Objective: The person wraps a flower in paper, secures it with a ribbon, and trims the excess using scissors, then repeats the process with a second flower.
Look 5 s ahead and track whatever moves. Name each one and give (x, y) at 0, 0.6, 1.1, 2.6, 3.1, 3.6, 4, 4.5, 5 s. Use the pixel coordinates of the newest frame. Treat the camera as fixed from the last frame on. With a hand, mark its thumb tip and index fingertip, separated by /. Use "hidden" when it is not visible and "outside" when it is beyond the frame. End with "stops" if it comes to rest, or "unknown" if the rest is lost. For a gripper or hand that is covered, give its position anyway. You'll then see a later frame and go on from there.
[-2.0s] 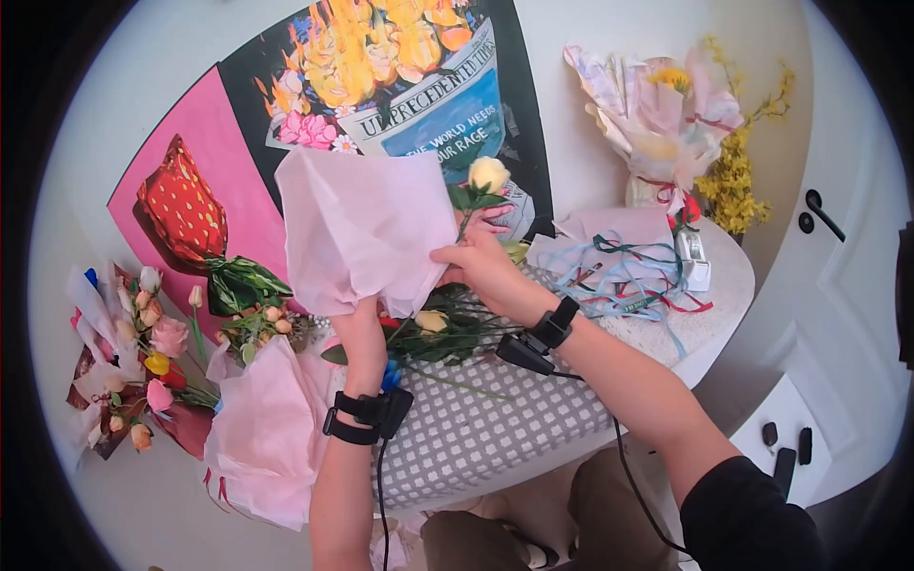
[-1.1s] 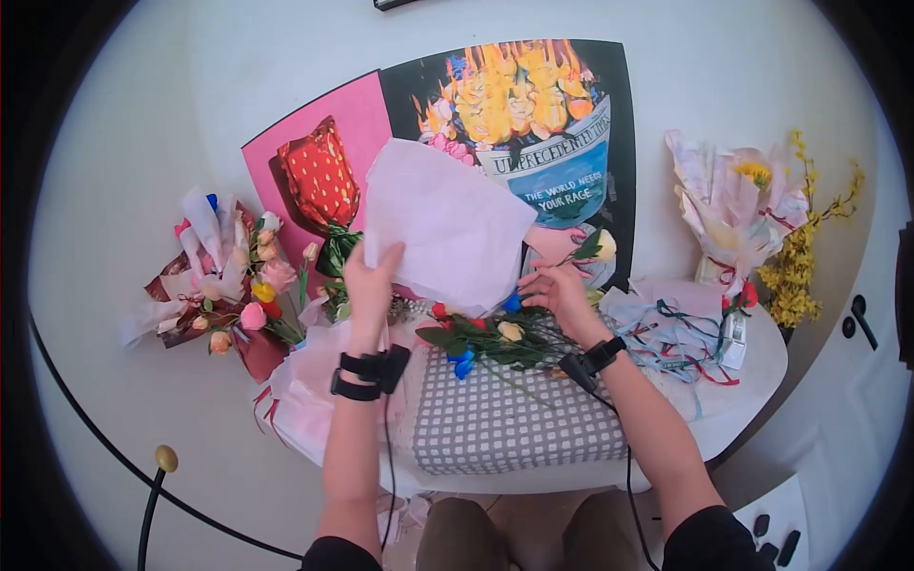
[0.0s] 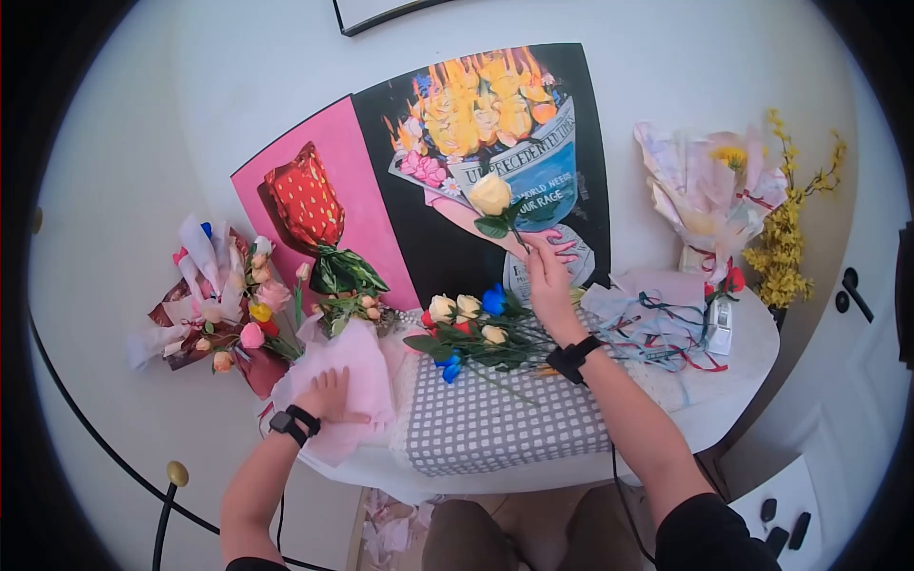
cream rose with stem: (498, 208) (474, 309) (464, 303) stops
yellow tulip wrapped in pink paper: (718, 190) (718, 190) (718, 190) (651, 78) (424, 233) (447, 238) (468, 237) (480, 234) (478, 233)
red ribbon: hidden hidden hidden (654, 130) (455, 281) (480, 293) (489, 287) stops
left hand: (368, 420)/(342, 370) (390, 362)/(388, 328) (515, 324)/(504, 307) (511, 305)/(497, 280) (460, 280)/(462, 273) (481, 291)/(476, 291) (492, 295)/(483, 298) stops
right hand: (532, 253)/(524, 241) (508, 320)/(500, 315) (522, 294)/(522, 294) (649, 178)/(656, 183) (470, 307)/(473, 303) (490, 294)/(495, 295) (493, 291)/(500, 289) (493, 299)/(499, 288) (501, 287)/(504, 286)

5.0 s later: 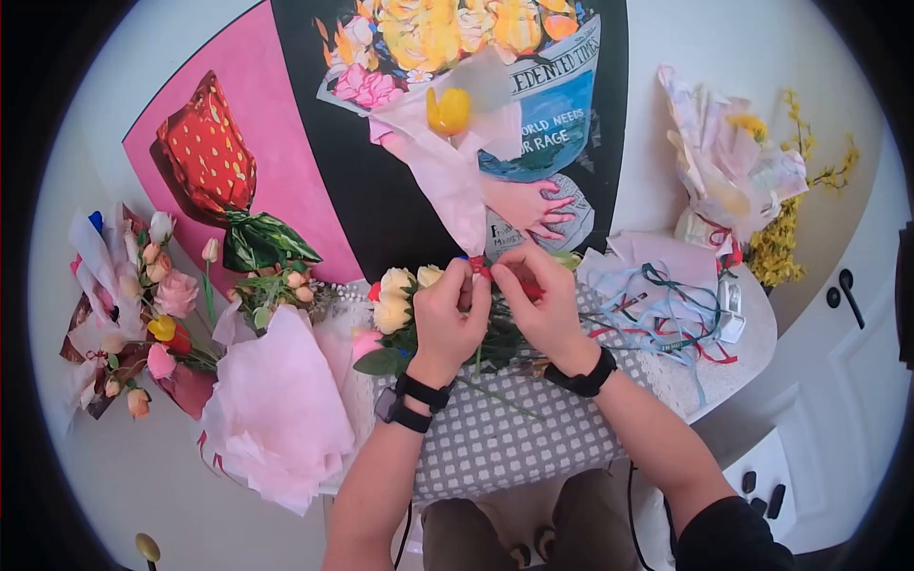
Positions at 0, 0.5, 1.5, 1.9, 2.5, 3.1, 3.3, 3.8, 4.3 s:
yellow tulip wrapped in pink paper: (453, 186) (486, 178) (462, 189) (492, 187) (483, 185) (499, 188) stops
red ribbon: (480, 267) (479, 263) (476, 270) (483, 267) (484, 263) (491, 266) (493, 267) (478, 273) (517, 259)
left hand: (484, 279)/(469, 290) (480, 271)/(469, 285) (478, 272)/(489, 287) (480, 273)/(487, 289) (480, 270)/(486, 287) (488, 276)/(496, 284) (488, 276)/(500, 285) (486, 278)/(485, 282) (480, 267)/(476, 282)
right hand: (498, 273)/(503, 271) (497, 271)/(506, 270) (500, 268)/(502, 255) (508, 261)/(513, 259) (516, 255)/(522, 250) (504, 280)/(517, 270) (507, 281)/(521, 271) (501, 281)/(498, 273) (550, 257)/(551, 241)

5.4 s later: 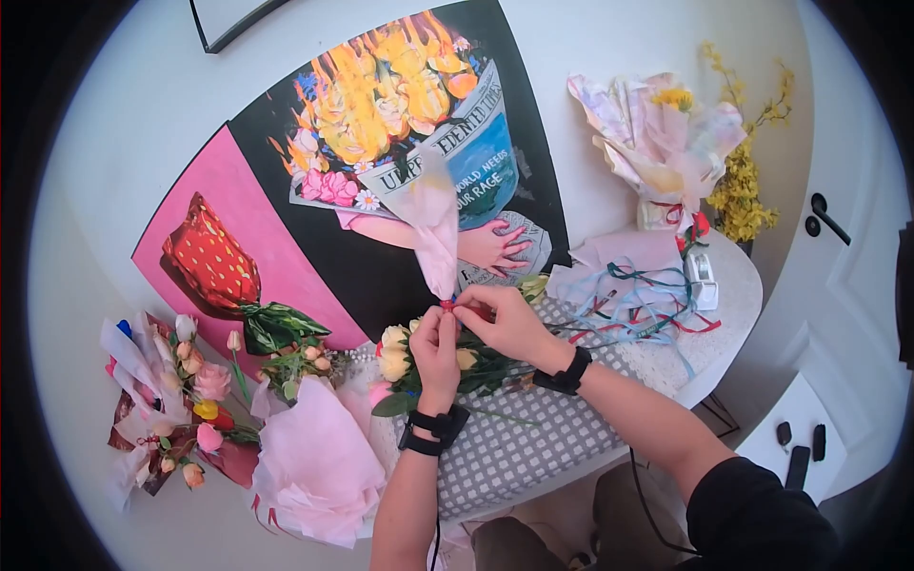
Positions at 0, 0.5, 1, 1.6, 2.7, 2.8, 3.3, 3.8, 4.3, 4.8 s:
yellow tulip wrapped in pink paper: (438, 240) (455, 245) (445, 246) (442, 244) (449, 239) (444, 239) (447, 233) (451, 233) (420, 224) (445, 225)
left hand: (449, 311)/(456, 326) (455, 314)/(457, 329) (455, 313)/(454, 324) (447, 312)/(452, 323) (456, 309)/(457, 316) (449, 308)/(456, 313) (434, 307)/(453, 325) (458, 310)/(457, 309) (425, 304)/(444, 309) (456, 309)/(453, 313)
right hand: (463, 308)/(465, 310) (484, 287)/(475, 276) (467, 306)/(468, 304) (466, 302)/(473, 304) (469, 289)/(473, 287) (465, 295)/(471, 291) (466, 303)/(470, 303) (489, 293)/(496, 275) (470, 302)/(467, 294) (457, 307)/(465, 295)

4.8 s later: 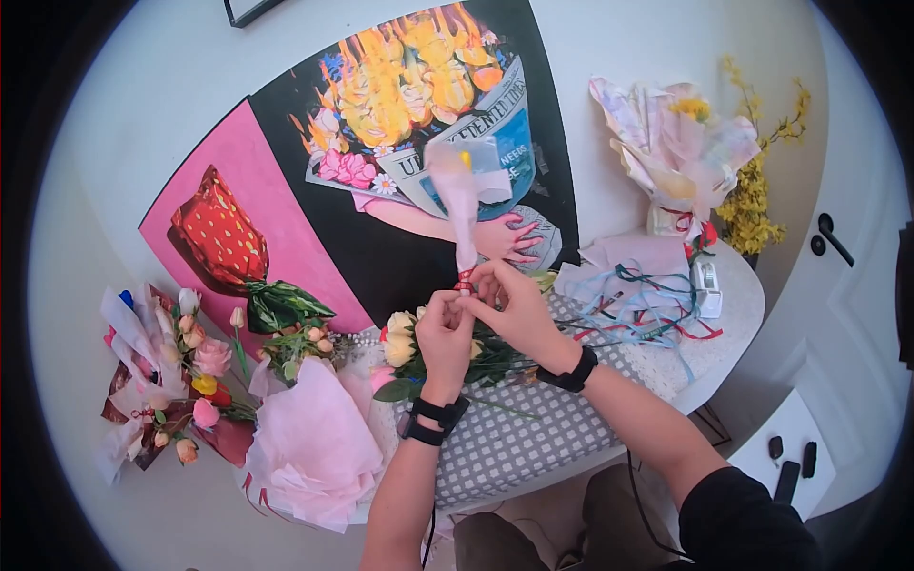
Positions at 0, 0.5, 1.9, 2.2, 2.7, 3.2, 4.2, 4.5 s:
yellow tulip wrapped in pink paper: (463, 214) (427, 210) (424, 219) (428, 223) (465, 222) (438, 222) (434, 272) (419, 272)
red ribbon: (466, 280) (463, 283) (497, 362) (575, 288) (661, 315) stops
left hand: (467, 298)/(464, 301) (433, 293)/(448, 295) (427, 297)/(438, 303) (437, 297)/(443, 304) (451, 302)/(457, 304) (452, 298)/(454, 303) (429, 289)/(444, 284) (431, 288)/(445, 281)
right hand: (469, 295)/(478, 284) (493, 285)/(500, 283) (495, 375)/(503, 363) (596, 264)/(595, 260) (647, 284)/(635, 256) (451, 283)/(456, 287) (456, 303)/(458, 310) (456, 302)/(459, 307)

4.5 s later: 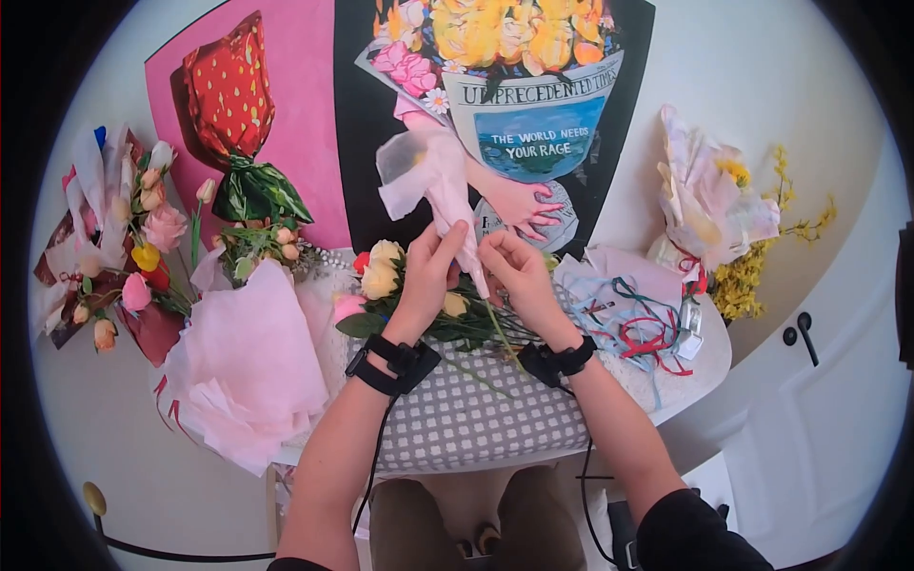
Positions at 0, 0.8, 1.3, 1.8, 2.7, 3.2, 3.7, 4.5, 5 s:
yellow tulip wrapped in pink paper: (448, 203) (446, 205) (471, 198) (492, 199) (462, 203) (449, 206) (434, 213) (384, 219) (386, 206)
small yellow-handled snips: (514, 358) (514, 358) (514, 358) (514, 358) (514, 358) (513, 364) (522, 365) (571, 264) (489, 259)
left hand: (458, 224)/(469, 223) (441, 223)/(459, 222) (455, 221)/(461, 222) (468, 238)/(473, 248) (472, 247)/(483, 246) (464, 244)/(475, 244) (463, 243)/(472, 250) (439, 234)/(438, 224) (428, 232)/(433, 224)
right hand: (481, 249)/(478, 256) (474, 264)/(459, 263) (481, 253)/(468, 248) (486, 247)/(496, 244) (526, 362)/(529, 344) (514, 367)/(515, 353) (524, 371)/(533, 358) (582, 282)/(583, 271) (493, 243)/(509, 278)

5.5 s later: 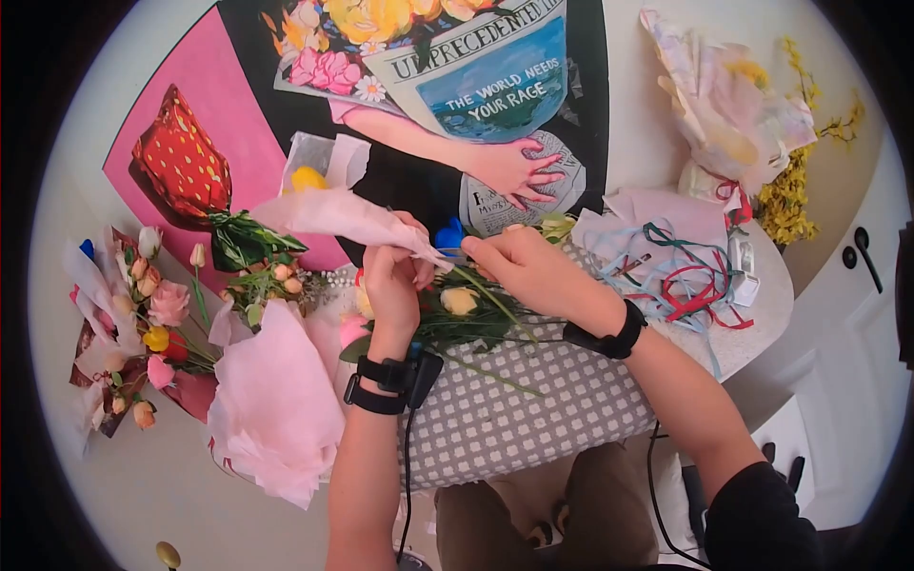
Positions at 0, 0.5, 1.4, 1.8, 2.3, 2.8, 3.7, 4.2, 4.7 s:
yellow tulip wrapped in pink paper: (361, 221) (355, 230) (359, 222) (365, 220) (359, 227) (363, 225) (367, 221) (363, 228) (361, 240)
small yellow-handled snips: (463, 253) (461, 253) (463, 246) (467, 241) (466, 241) (471, 238) (476, 235) (473, 240) (469, 243)
left hand: (402, 245)/(413, 226) (399, 242)/(407, 229) (405, 231)/(426, 233) (409, 230)/(430, 244) (412, 228)/(430, 245) (419, 227)/(437, 248) (427, 233)/(445, 247) (431, 233)/(447, 237) (431, 235)/(443, 238)
right hand: (468, 246)/(500, 273) (467, 246)/(494, 275) (468, 239)/(492, 272) (474, 231)/(493, 265) (475, 230)/(502, 265) (481, 225)/(498, 261) (483, 218)/(513, 264) (478, 225)/(516, 269) (477, 230)/(512, 269)

